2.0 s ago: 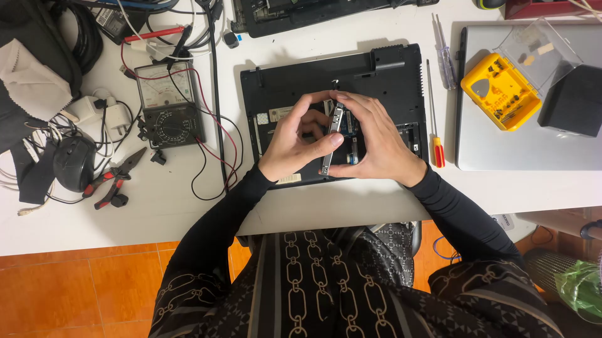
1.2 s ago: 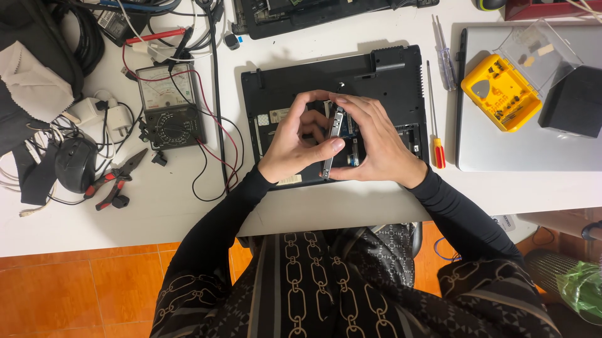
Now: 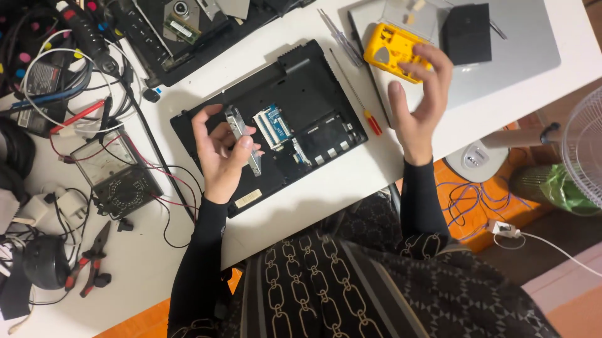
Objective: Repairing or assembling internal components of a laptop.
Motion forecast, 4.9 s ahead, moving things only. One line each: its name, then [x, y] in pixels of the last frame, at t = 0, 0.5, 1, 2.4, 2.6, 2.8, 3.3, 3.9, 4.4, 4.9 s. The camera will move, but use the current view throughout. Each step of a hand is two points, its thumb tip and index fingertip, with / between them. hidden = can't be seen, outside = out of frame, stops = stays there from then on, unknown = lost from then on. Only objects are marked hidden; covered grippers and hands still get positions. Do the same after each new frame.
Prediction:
yellow and red handled screwdriver: [360, 103] [360, 103] [376, 108] [491, 82] [477, 77] [468, 74] [461, 75] [454, 70] [369, 88] [373, 90]
left hand: [250, 137]/[220, 106] [249, 129]/[223, 103] [242, 130]/[218, 105] stops
right hand: [387, 90]/[398, 72] [370, 122]/[373, 111] [384, 128]/[393, 121] [513, 97]/[510, 92] [492, 87]/[494, 84] [482, 85]/[483, 82] [473, 84]/[475, 82] [483, 79]/[477, 77] [391, 89]/[389, 87] [397, 89]/[394, 86]

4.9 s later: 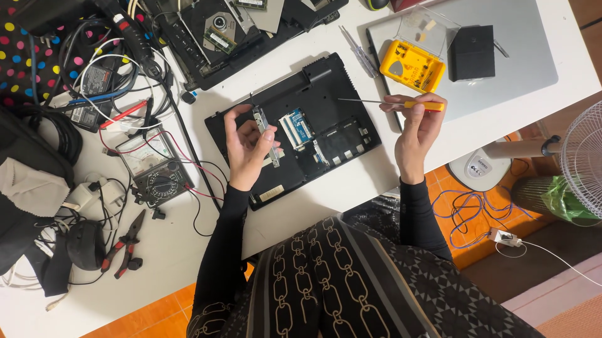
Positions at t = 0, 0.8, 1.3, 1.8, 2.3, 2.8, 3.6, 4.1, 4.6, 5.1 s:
silver drive in metal caddy: [266, 134] [267, 136] [276, 137] [281, 135] [283, 136] [294, 132] [289, 127] [285, 124] [289, 125] [297, 131]
yellow and red handled screwdriver: [397, 103] [388, 100] [370, 97] [355, 91] [335, 92] [326, 101] [329, 101] [328, 91] stops
left hand: [272, 132]/[251, 107] [271, 133]/[251, 108] [281, 136]/[259, 111] [285, 134]/[262, 110] [288, 133]/[258, 108] [304, 137]/[270, 106] [304, 133]/[267, 102] [305, 132]/[261, 101] [308, 133]/[282, 97] [309, 130]/[293, 107]
right hand: [420, 104]/[417, 100] [362, 98]/[363, 91] [346, 106]/[344, 101] [338, 103]/[331, 97] [318, 106]/[314, 100] [302, 120]/[298, 114] [299, 123]/[300, 115] [301, 120]/[307, 109] [305, 121]/[309, 108] [302, 114]/[307, 104]

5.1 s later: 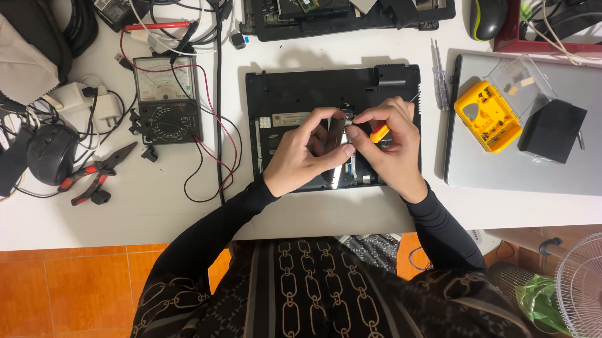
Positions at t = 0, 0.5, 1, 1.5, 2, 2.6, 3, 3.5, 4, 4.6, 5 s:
left hand: [351, 152]/[343, 117] [349, 148]/[343, 117] [351, 192]/[343, 111] [354, 187]/[331, 103] [353, 185]/[338, 103] [343, 179]/[334, 98] [336, 172]/[338, 101] [334, 150]/[338, 104] [328, 157]/[338, 105] [332, 160]/[340, 110] [338, 177]/[336, 111]
right hand: [349, 130]/[360, 123] [351, 126]/[354, 120] [353, 123]/[357, 119] [353, 127]/[357, 119] [362, 125]/[367, 120] [359, 131]/[365, 124] [359, 134]/[367, 129] [359, 136]/[366, 130] [351, 144]/[356, 138] [350, 142]/[355, 135] [360, 135]/[365, 132]

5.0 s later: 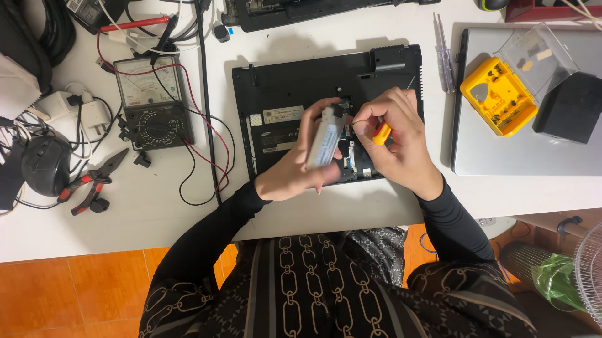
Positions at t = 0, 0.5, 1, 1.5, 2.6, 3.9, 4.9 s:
silver drive in metal caddy: [325, 141] [332, 146] [329, 142] [312, 131] [314, 134] [328, 152] [334, 151]
yellow and red handled screwdriver: [393, 114] [392, 114] [387, 117] [357, 168] [366, 158] [399, 116] [391, 120]
left hand: [334, 171]/[331, 100] [347, 154]/[334, 100] [345, 150]/[337, 100] [323, 127]/[309, 83] [327, 136]/[304, 94] [348, 195]/[333, 105] [350, 184]/[335, 105]
right hand: [357, 124]/[362, 121] [355, 130]/[361, 124] [351, 134]/[356, 127] [331, 200]/[330, 193] [338, 190]/[338, 183] [362, 132]/[366, 126] [353, 139]/[356, 128]

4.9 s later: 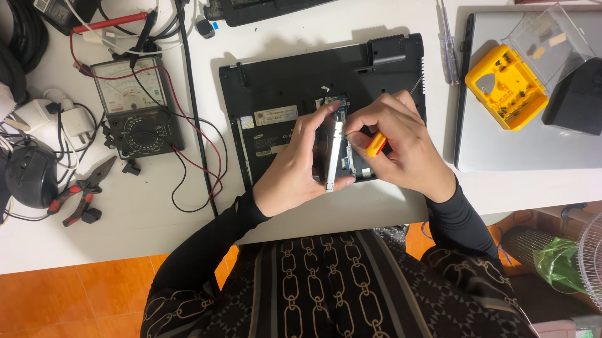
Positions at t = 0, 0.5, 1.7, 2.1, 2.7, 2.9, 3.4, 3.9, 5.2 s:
silver drive in metal caddy: [333, 152] [333, 152] [331, 147] [341, 155] [341, 154] [339, 156] [337, 157] [322, 142] [305, 131]
yellow and red handled screwdriver: [393, 118] [390, 119] [403, 125] [405, 120] [406, 119] [403, 117] [405, 115] [484, 105] [422, 123]
left hand: [351, 185]/[332, 103] [351, 184]/[332, 102] [332, 168]/[333, 108] [364, 204]/[337, 109] [356, 169]/[342, 109] [354, 167]/[340, 108] [352, 167]/[341, 108] [326, 144]/[310, 85] [310, 127]/[290, 73]
right hand: [353, 139]/[355, 128] [352, 139]/[354, 128] [354, 145]/[361, 135] [357, 143]/[363, 136] [358, 138]/[363, 132] [356, 137]/[361, 128] [359, 133]/[359, 124] [443, 109]/[448, 94] [457, 129]/[446, 116]

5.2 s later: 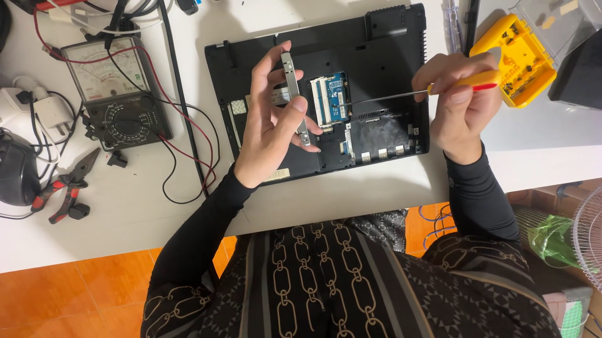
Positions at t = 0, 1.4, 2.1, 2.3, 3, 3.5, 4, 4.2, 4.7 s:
silver drive in metal caddy: [295, 99] [298, 106] [274, 88] [274, 79] stops
yellow and red handled screwdriver: [421, 91] [481, 54] [474, 45] [459, 49] [435, 72] [437, 89] [425, 94] [422, 92] [413, 75]
left hand: [301, 100]/[279, 43] [328, 137]/[286, 49] [300, 107]/[258, 29] [326, 116]/[307, 74] [302, 100]/[312, 85] [302, 100]/[305, 91] [302, 99]/[302, 91] [301, 102]/[302, 89] [300, 99]/[303, 85]
right hand: [460, 93]/[447, 82] [577, 38]/[516, 58] [565, 35]/[507, 50] [542, 38]/[493, 51] [516, 65]/[471, 77] [512, 96]/[475, 92] [492, 100]/[462, 95] [475, 104]/[453, 92] [470, 70]/[443, 66]

